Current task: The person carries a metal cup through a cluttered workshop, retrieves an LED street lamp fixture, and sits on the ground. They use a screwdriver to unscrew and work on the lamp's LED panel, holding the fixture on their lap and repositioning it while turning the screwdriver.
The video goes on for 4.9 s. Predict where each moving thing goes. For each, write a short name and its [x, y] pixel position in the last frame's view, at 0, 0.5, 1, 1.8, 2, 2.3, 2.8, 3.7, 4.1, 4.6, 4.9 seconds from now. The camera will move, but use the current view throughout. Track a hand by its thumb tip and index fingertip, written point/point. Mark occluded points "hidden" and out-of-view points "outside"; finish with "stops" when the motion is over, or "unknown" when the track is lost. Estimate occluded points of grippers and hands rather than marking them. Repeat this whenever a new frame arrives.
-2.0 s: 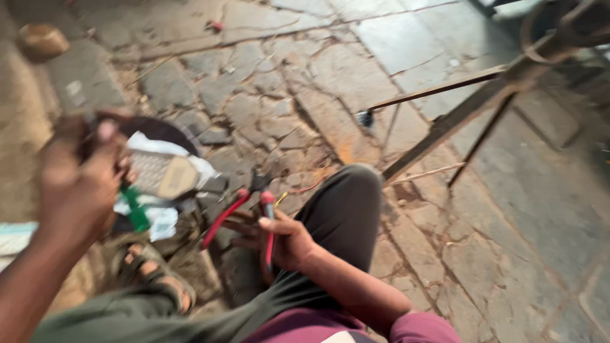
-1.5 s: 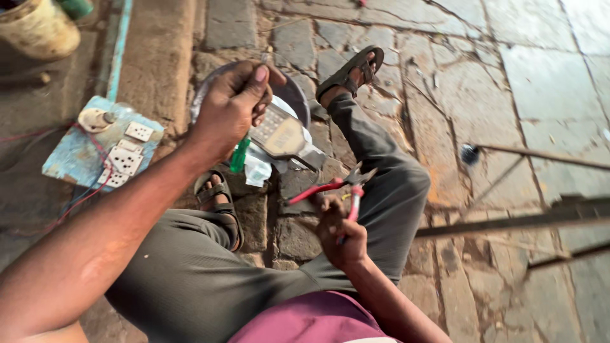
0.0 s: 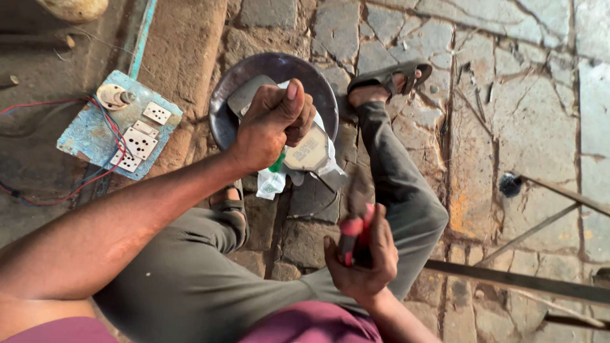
red-handled pliers: [357, 219] [310, 199] [328, 225] [321, 207] [321, 213] [347, 230] [358, 238] [332, 218] [277, 240] [299, 229] [299, 229]
green-handled screwdriver: [278, 158] [279, 154] [271, 155] [258, 153] [261, 157] [255, 152] [254, 151] [262, 155] [259, 157] [270, 174] [285, 199]
left hand: [294, 87]/[284, 128] [284, 91]/[278, 132] [272, 90]/[269, 133] [254, 91]/[260, 132] [259, 93]/[260, 131] [250, 87]/[258, 128] [235, 72]/[246, 118] [254, 107]/[260, 134] [204, 47]/[228, 109] [208, 49]/[228, 116] [237, 76]/[252, 136]
right hand: [329, 234]/[373, 204] [320, 244]/[333, 196] [323, 250]/[347, 213] [320, 243]/[340, 203] [320, 245]/[337, 210] [324, 249]/[355, 221] [322, 251]/[353, 220] [314, 246]/[328, 203] [293, 261]/[293, 227] [284, 221]/[289, 218] [277, 206]/[273, 202]

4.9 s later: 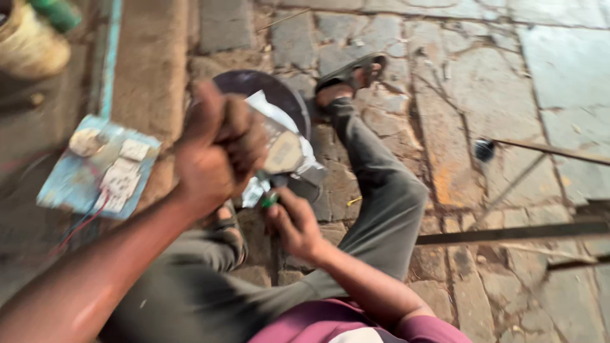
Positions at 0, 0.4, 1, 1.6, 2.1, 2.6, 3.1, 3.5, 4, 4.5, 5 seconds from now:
green-handled screwdriver: [267, 195] [262, 269] [355, 209] [346, 216] [331, 217] [322, 227] [321, 196] [308, 102] [224, 85] [211, 90] [207, 97]
left hand: [195, 88]/[222, 142] [182, 155]/[208, 177] [302, 225]/[331, 208] [307, 222]/[316, 211] [299, 219]/[298, 212] [301, 227]/[302, 226] [303, 199]/[304, 199] [206, 107]/[199, 99] [215, 128]/[205, 119] [226, 137]/[215, 123] [225, 134]/[216, 125]
right hand: [264, 206]/[260, 204] [265, 276]/[265, 267] [349, 216]/[350, 196] [345, 225]/[346, 203] [333, 227]/[333, 207] [329, 231]/[326, 213] [333, 203]/[339, 182] [305, 98]/[325, 67] [224, 84]/[222, 47] [212, 88]/[200, 52] [206, 62]/[215, 78]

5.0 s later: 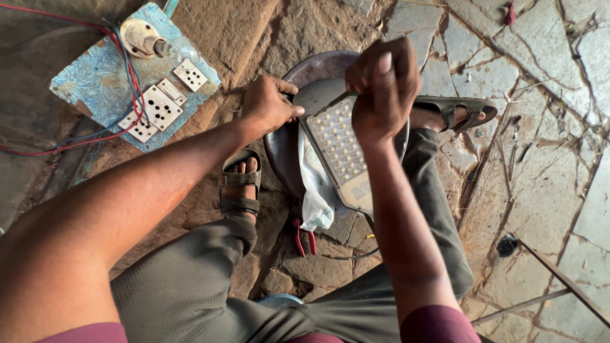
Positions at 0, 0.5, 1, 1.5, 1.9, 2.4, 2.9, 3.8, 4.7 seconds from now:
green-handled screwdriver: [348, 94] [340, 101] [348, 89] [339, 91] [340, 88] [347, 79] [353, 87] [372, 73] [375, 79]
left hand: [302, 111]/[296, 93] [299, 109]/[293, 93] [310, 99]/[313, 81] [335, 107]/[329, 102] [339, 108]/[338, 100] [335, 109]/[325, 93] [344, 108]/[337, 95] [367, 91]/[369, 82] [366, 94]/[370, 91]
right hand: [385, 57]/[371, 75] [378, 48]/[370, 85] [349, 81]/[348, 61] [349, 82]/[353, 56] [350, 82]/[357, 46] [350, 81]/[390, 28] [362, 81]/[386, 33] [382, 74]/[406, 40] [417, 58]/[389, 57]

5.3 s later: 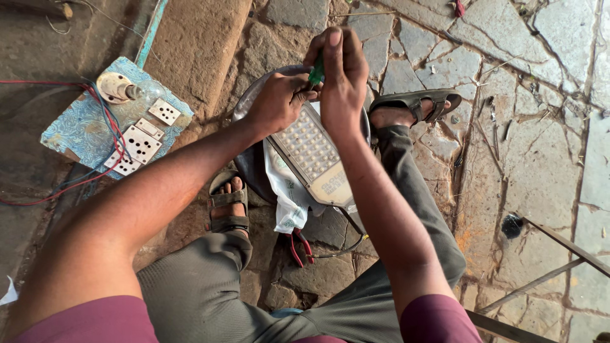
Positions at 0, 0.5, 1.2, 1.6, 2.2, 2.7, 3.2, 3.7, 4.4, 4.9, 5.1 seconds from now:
green-handled screwdriver: [315, 76] [314, 90] [319, 81] [313, 79] [311, 71] [292, 78] [290, 76] [308, 72] [312, 74] [344, 94] [346, 95]
left hand: [311, 94]/[318, 90] [318, 98]/[314, 99] [317, 89]/[319, 73] [316, 92]/[302, 75] [313, 100]/[305, 94] [309, 99]/[304, 93] [301, 92]/[300, 91] [306, 99]/[305, 97] [305, 98]/[302, 93] [336, 122]/[336, 116] [336, 124]/[335, 119]
right hand: [336, 40]/[321, 56] [346, 33]/[337, 67] [322, 64]/[327, 49] [319, 60]/[323, 39] [310, 69]/[328, 27] [303, 69]/[316, 31] [290, 90]/[304, 72] [303, 86]/[312, 61] [296, 89]/[312, 66] [340, 97]/[362, 56] [343, 100]/[360, 66]

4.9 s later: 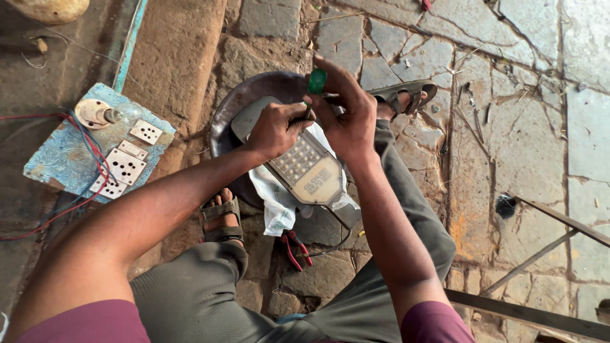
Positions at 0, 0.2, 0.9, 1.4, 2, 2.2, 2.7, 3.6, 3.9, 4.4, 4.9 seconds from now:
green-handled screwdriver: [314, 93] [316, 95] [316, 97] [312, 116] [312, 115] [320, 106] [319, 92] [315, 119] [318, 121] [310, 120] [313, 116]
left hand: [312, 122]/[311, 116] [312, 124]/[311, 119] [307, 126]/[314, 116] [273, 168]/[272, 106] [277, 163]/[274, 104] [284, 154]/[287, 93] [297, 117]/[298, 83] [311, 138]/[310, 132] [305, 138]/[309, 131] [306, 137]/[309, 126] [310, 136]/[311, 126]
right hand: [308, 97]/[322, 56] [312, 99]/[323, 65] [305, 91]/[317, 70] [334, 78]/[325, 92] [308, 95]/[307, 87] [320, 88]/[330, 76] [318, 65]/[334, 44] [311, 125]/[307, 101] [309, 125]/[308, 97] [318, 120]/[318, 78] [326, 120]/[323, 86]

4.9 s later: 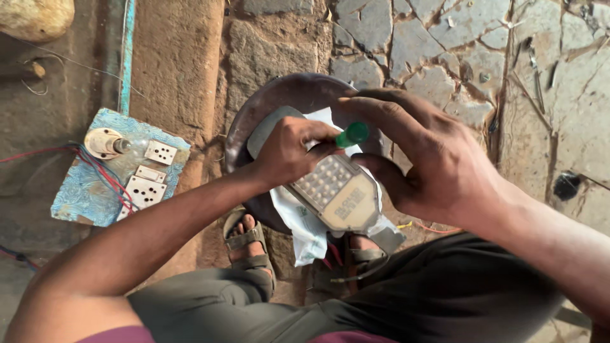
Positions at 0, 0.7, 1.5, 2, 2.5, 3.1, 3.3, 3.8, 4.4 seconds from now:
green-handled screwdriver: [345, 139] [344, 136] [344, 136] [371, 146] [391, 158] [388, 155] [386, 158] [388, 152] hidden
left hand: [340, 152]/[340, 139] [344, 149]/[343, 134] [343, 148]/[339, 139] [367, 163]/[364, 151] [378, 173]/[380, 164] [373, 175]/[373, 168] [369, 176]/[368, 170] [361, 177]/[363, 167] [288, 203]/[340, 142]
right hand: [364, 157]/[359, 118] [364, 153]/[327, 115] [358, 162]/[339, 120] [387, 159]/[384, 130] [402, 170]/[410, 141] [395, 175]/[406, 143] [393, 179]/[405, 149] [394, 169]/[391, 161] [371, 177]/[380, 176]

